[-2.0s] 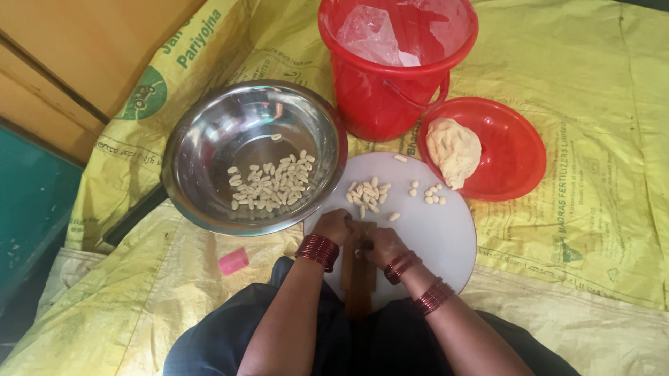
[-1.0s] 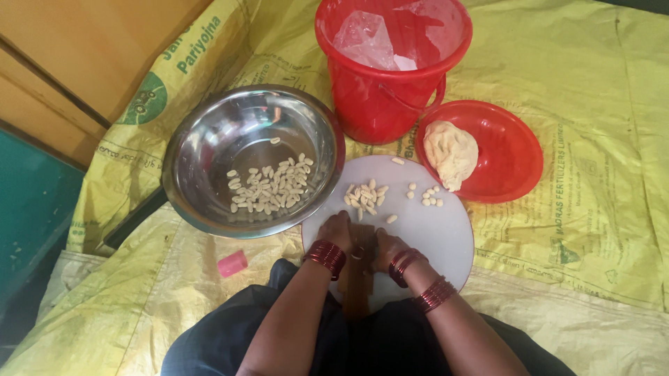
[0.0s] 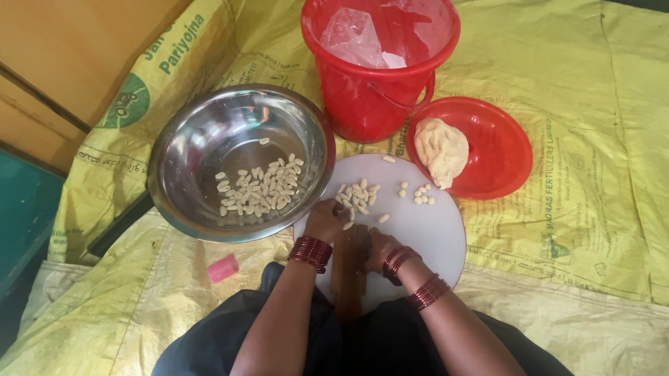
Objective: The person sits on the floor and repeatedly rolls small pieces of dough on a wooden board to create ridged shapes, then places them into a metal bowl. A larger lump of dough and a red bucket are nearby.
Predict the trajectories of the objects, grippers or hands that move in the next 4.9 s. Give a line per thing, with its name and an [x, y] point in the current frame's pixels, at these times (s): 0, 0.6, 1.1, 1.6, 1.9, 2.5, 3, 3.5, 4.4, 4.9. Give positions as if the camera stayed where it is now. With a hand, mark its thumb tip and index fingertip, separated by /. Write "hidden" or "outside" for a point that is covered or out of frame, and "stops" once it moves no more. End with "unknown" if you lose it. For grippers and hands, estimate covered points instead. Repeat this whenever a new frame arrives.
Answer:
left hand: [347, 216]/[340, 211] [350, 218]/[341, 212] [347, 236]/[340, 222] [349, 240]/[339, 221] [347, 240]/[339, 221] [348, 236]/[338, 220] [348, 244]/[337, 220] [342, 231]/[336, 223] [335, 199]/[340, 198] [341, 222]/[339, 220]
right hand: [358, 273]/[370, 240] [363, 263]/[375, 242] [415, 218]/[414, 202] [417, 215]/[420, 205] [398, 223]/[398, 215] [361, 268]/[372, 235] [361, 272]/[373, 238] [361, 272]/[373, 240] [361, 265]/[372, 245] [409, 220]/[410, 215]

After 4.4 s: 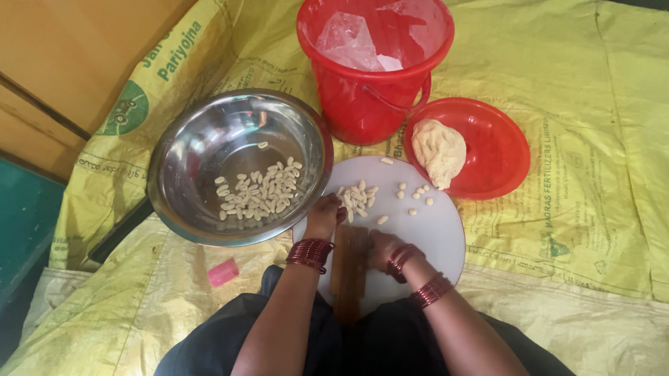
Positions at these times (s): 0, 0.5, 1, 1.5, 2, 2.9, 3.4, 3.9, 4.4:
small dough piece: hidden hidden [351, 254] [353, 249] [349, 237] hidden hidden [324, 204] [324, 204]
left hand: [336, 200]/[341, 199] [342, 224]/[340, 221] [344, 230]/[339, 224] [349, 242]/[337, 220] [343, 225]/[339, 221] [342, 213]/[337, 212] [338, 221]/[322, 216] [338, 236]/[325, 213] [352, 230]/[336, 233]
right hand: [362, 267]/[373, 246] [410, 221]/[412, 215] [352, 255]/[343, 230] [354, 271]/[376, 239] [355, 274]/[375, 240] [355, 274]/[372, 238] [361, 259]/[373, 256] [409, 218]/[402, 195] [388, 224]/[385, 218]

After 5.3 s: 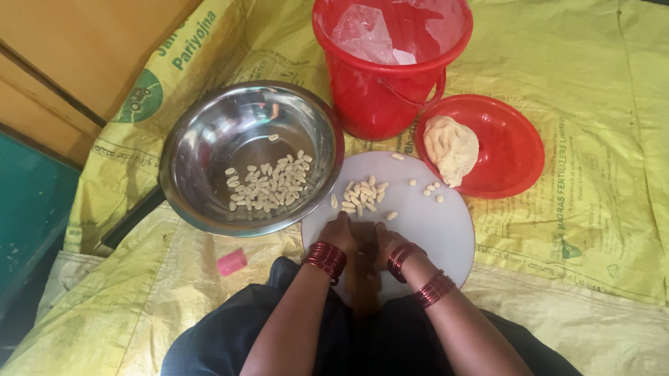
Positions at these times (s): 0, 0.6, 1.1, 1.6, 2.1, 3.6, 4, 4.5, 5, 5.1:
small dough piece: [360, 253] [358, 246] [357, 236] hidden hidden hidden hidden hidden hidden hidden
small dough piece: hidden hidden hidden hidden hidden [362, 252] [356, 239] hidden hidden hidden
left hand: [357, 235]/[347, 218] [353, 229]/[346, 222] [360, 237]/[352, 227] [347, 206]/[346, 208] [350, 223]/[344, 223] [360, 250]/[345, 222] [349, 223]/[346, 221] [352, 213]/[346, 213] [350, 224]/[335, 226] [342, 243]/[335, 238]
right hand: [370, 278]/[380, 233] [368, 279]/[382, 230] [369, 279]/[381, 225] [369, 278]/[380, 231] [435, 209]/[437, 194] [370, 274]/[380, 235] [371, 274]/[380, 236] [371, 275]/[381, 234] [399, 218]/[406, 216] [420, 211]/[426, 195]

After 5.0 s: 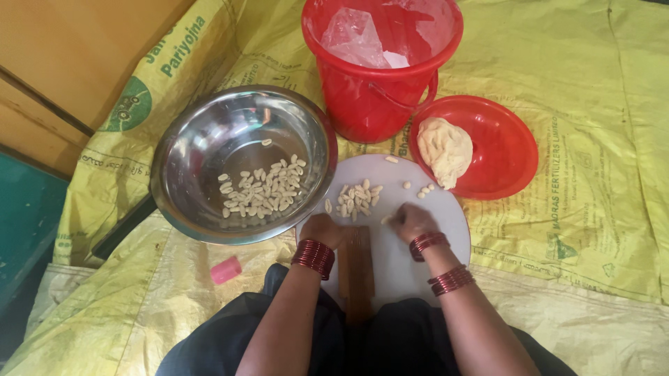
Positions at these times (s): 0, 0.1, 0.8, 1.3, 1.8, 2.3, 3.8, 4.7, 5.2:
small dough piece: hidden hidden hidden hidden [351, 250] [351, 250] [348, 241] [337, 213] hidden
left hand: [343, 227]/[328, 230] [336, 247]/[329, 242] [329, 244]/[327, 247] [325, 241]/[323, 241] [343, 239]/[328, 226] [353, 251]/[328, 219] [354, 239]/[348, 233] [334, 197]/[339, 198] [323, 187]/[332, 196]
right hand: [392, 220]/[399, 218] [413, 212]/[419, 196] [409, 204]/[404, 193] [401, 235]/[400, 230] [356, 277]/[363, 235] [349, 290]/[352, 241] [349, 290]/[353, 234] [350, 296]/[361, 229] [349, 293]/[343, 241]

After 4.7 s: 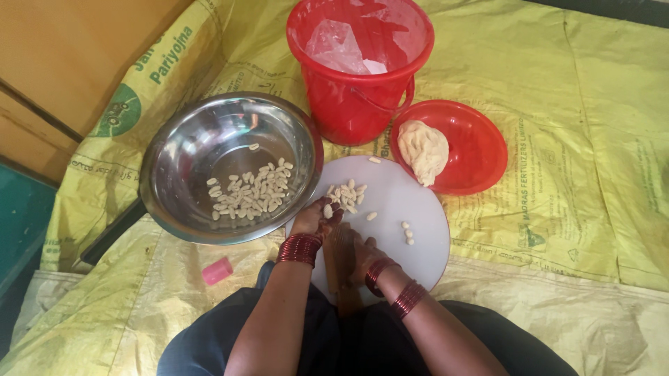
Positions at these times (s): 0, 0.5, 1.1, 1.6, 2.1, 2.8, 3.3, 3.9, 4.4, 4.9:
small dough piece: hidden hidden hidden [386, 225] [355, 231] [341, 250] [340, 247] [337, 234] hidden hidden
left hand: [325, 197]/[330, 197] [315, 187]/[323, 195] [330, 195]/[335, 198] [325, 234]/[321, 234] [331, 246]/[320, 220] [338, 242]/[326, 222] [339, 246]/[324, 222] [339, 242]/[325, 226] [338, 209]/[335, 204] [338, 237]/[321, 220]
right hand: [344, 288]/[352, 225] [343, 286]/[335, 237] [402, 229]/[403, 219] [386, 229]/[389, 223] [353, 235]/[357, 229] [349, 276]/[363, 233] [346, 276]/[359, 233] [348, 274]/[358, 237] [369, 241]/[367, 235] [345, 262]/[358, 233]

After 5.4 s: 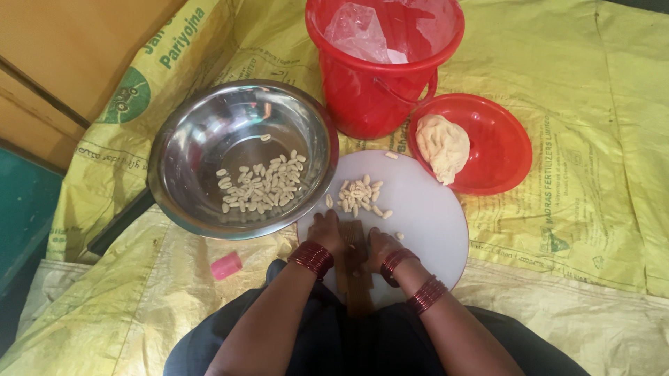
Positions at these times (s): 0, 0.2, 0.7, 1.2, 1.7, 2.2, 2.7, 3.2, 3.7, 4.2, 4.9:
ridged wooden board: [353, 265] [353, 265] [353, 268] [354, 268] [356, 267] [356, 267] [356, 266] [355, 266] [355, 268] [354, 271] [381, 215]
small dough piece: [351, 245] [348, 247] [346, 234] [341, 207] hidden hidden hidden hidden hidden hidden hidden
small dough piece: [399, 235] [399, 235] [399, 235] [399, 235] [375, 244] [350, 254] [352, 251] [346, 238] [342, 228] hidden hidden
left hand: [350, 247]/[333, 223] [343, 236]/[337, 220] [353, 237]/[338, 227] [354, 204]/[348, 197] [345, 234]/[339, 218] [350, 234]/[335, 224] [351, 245]/[338, 220] [348, 235]/[336, 225] [349, 238]/[336, 225] [356, 207]/[351, 200] [304, 203]/[298, 188]
right hand: [356, 276]/[373, 242] [357, 277]/[373, 243] [356, 277]/[372, 243] [360, 273]/[374, 243] [391, 236]/[392, 235] [355, 264]/[365, 229] [355, 276]/[372, 239] [355, 278]/[371, 240] [355, 280]/[371, 241] [355, 281]/[369, 240] [373, 243]/[399, 204]

